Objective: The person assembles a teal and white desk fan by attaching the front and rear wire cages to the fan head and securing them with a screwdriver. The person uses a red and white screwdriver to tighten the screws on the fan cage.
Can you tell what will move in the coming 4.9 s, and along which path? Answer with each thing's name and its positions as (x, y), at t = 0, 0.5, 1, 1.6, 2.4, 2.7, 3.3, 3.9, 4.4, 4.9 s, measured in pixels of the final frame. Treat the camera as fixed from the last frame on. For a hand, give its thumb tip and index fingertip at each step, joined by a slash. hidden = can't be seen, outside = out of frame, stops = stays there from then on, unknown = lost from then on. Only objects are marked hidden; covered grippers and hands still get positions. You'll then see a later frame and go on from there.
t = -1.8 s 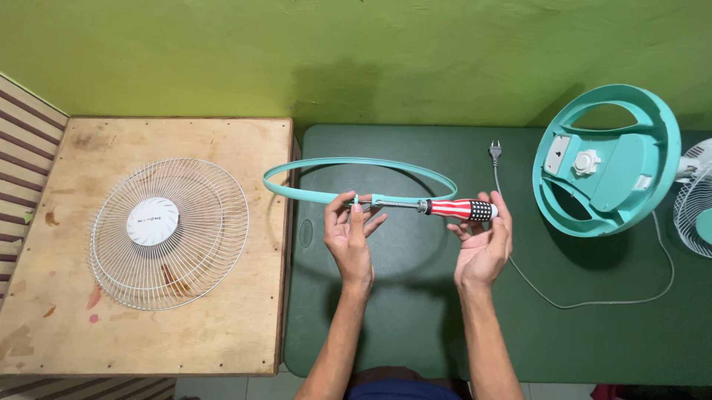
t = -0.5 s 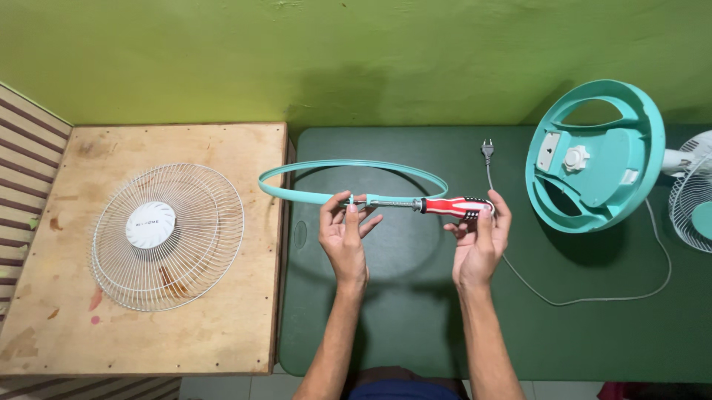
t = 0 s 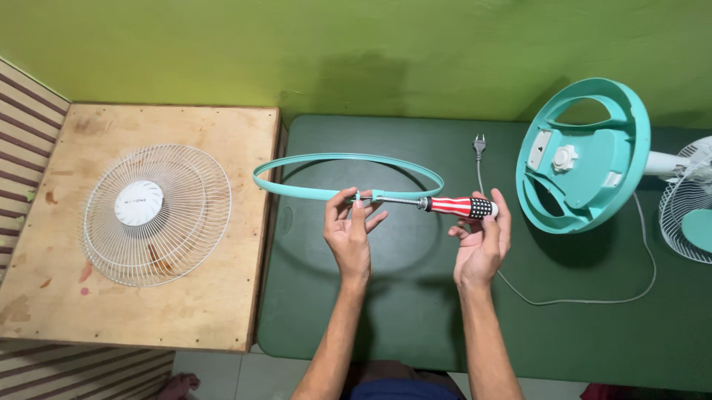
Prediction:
teal plastic cage rim ring: (348, 177) (384, 177) (406, 177) (413, 176) (415, 173) stops
red and white screwdriver: (438, 204) (474, 202) (489, 199) (484, 196) stops
left hand: (358, 203)/(354, 188) (401, 202)/(395, 188) (421, 204)/(411, 187) (416, 201)/(408, 187) (415, 198)/(409, 186) (417, 198)/(409, 184) (414, 197)/(409, 184) (414, 196)/(408, 183) (415, 197)/(409, 182) (409, 197)/(403, 184)
right hand: (492, 218)/(495, 193) (536, 209)/(530, 187) (556, 201)/(544, 183) (551, 199)/(540, 176) (546, 200)/(539, 173) stops

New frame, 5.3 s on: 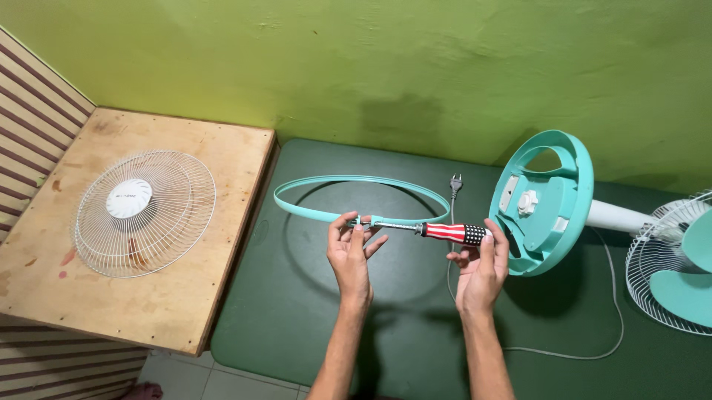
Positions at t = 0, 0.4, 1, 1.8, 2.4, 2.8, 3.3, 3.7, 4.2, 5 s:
teal plastic cage rim ring: (362, 201) (349, 201) (297, 209) (276, 214) (287, 205) (290, 199) (308, 200) (336, 199) (354, 190) (357, 184)
red and white screwdriver: (434, 230) (420, 233) (360, 251) (349, 267) (353, 253) (357, 244) (387, 242) (415, 235) (426, 226) (426, 224)
left hand: (358, 225)/(356, 212) (340, 225)/(338, 212) (274, 235)/(279, 221) (264, 239)/(270, 226) (274, 231)/(278, 219) (276, 225)/(280, 213) (305, 227)/(306, 214) (338, 223)/(333, 208) (354, 220)/(347, 206) (358, 212)/(351, 200)
right hand: (491, 238)/(488, 219) (475, 241)/(472, 223) (406, 272)/(412, 251) (391, 297)/(402, 275) (400, 274)/(407, 256) (402, 268)/(410, 246) (437, 254)/(443, 239) (468, 241)/(469, 226) (479, 234)/(474, 217) (479, 237)/(475, 218)

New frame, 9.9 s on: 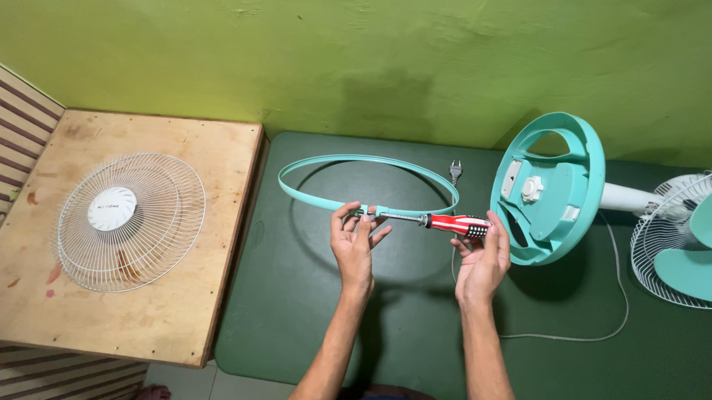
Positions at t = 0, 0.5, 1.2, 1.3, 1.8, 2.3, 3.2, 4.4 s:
teal plastic cage rim ring: (368, 186) (369, 183) (326, 171) (319, 169) (280, 162) (280, 179) (450, 241) outside
red and white screwdriver: (437, 221) (435, 225) (473, 212) (458, 219) (396, 234) (389, 232) (392, 216) (392, 216)
left hand: (366, 216)/(358, 202) (363, 211)/(355, 201) (300, 201)/(283, 188) (286, 206)/(269, 191) (221, 214)/(209, 198) (210, 225)/(204, 210) (333, 250)/(335, 228) outside
right hand: (496, 230)/(491, 213) (487, 228)/(480, 223) (497, 233)/(505, 234) (472, 232)/(482, 234) (394, 245)/(406, 246) (379, 255)/(396, 244) (536, 312)/(541, 317) outside

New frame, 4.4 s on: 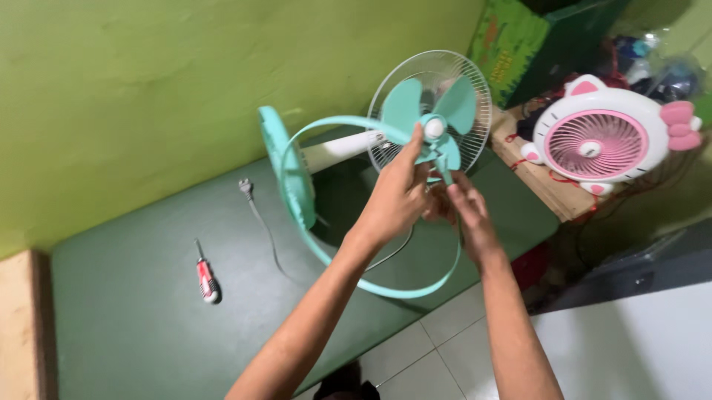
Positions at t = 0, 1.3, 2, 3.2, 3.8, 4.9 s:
teal plastic cage rim ring: (370, 207) (471, 101) (455, 54) (436, 78) (427, 98) (416, 113)
left hand: (423, 166)/(418, 114) (413, 97)/(411, 85) (377, 84)/(373, 72) (366, 149)/(356, 137) (389, 184)/(377, 181) (268, 285)/(256, 285)
right hand: (452, 186)/(434, 173) (503, 88)/(502, 81) (470, 42)/(468, 37) (469, 80)/(465, 75) (474, 117)/(478, 117) (279, 254)/(279, 254)

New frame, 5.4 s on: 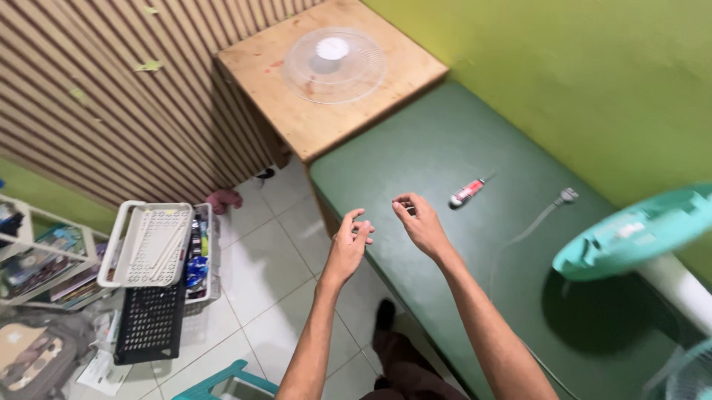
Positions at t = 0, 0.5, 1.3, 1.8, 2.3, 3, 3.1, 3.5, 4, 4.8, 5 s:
white wire front fan cage: (334, 63) (334, 63) (334, 63) (334, 63) (318, 71) (316, 65) (319, 62) (342, 45) (380, 59) (485, 164) (517, 200)
left hand: (368, 223)/(363, 210) (305, 161)/(304, 155) (292, 85)/(292, 77) (292, 59)/(291, 55) (294, 64)/(295, 48) (288, 65)/(293, 38) (288, 61)/(294, 32) (312, 36)/(311, 8) (342, 45)/(347, 16) (428, 122)/(445, 92) (459, 142)/(473, 108)
right hand: (395, 205)/(396, 201) (344, 142)/(345, 143) (360, 86)/(368, 94) (343, 77)/(357, 66) (335, 92)/(355, 71) (332, 88)/(350, 63) (336, 91)/(353, 66) (349, 84)/(385, 43) (381, 103)/(414, 61) (460, 234)/(485, 228) (481, 276)/(509, 283)

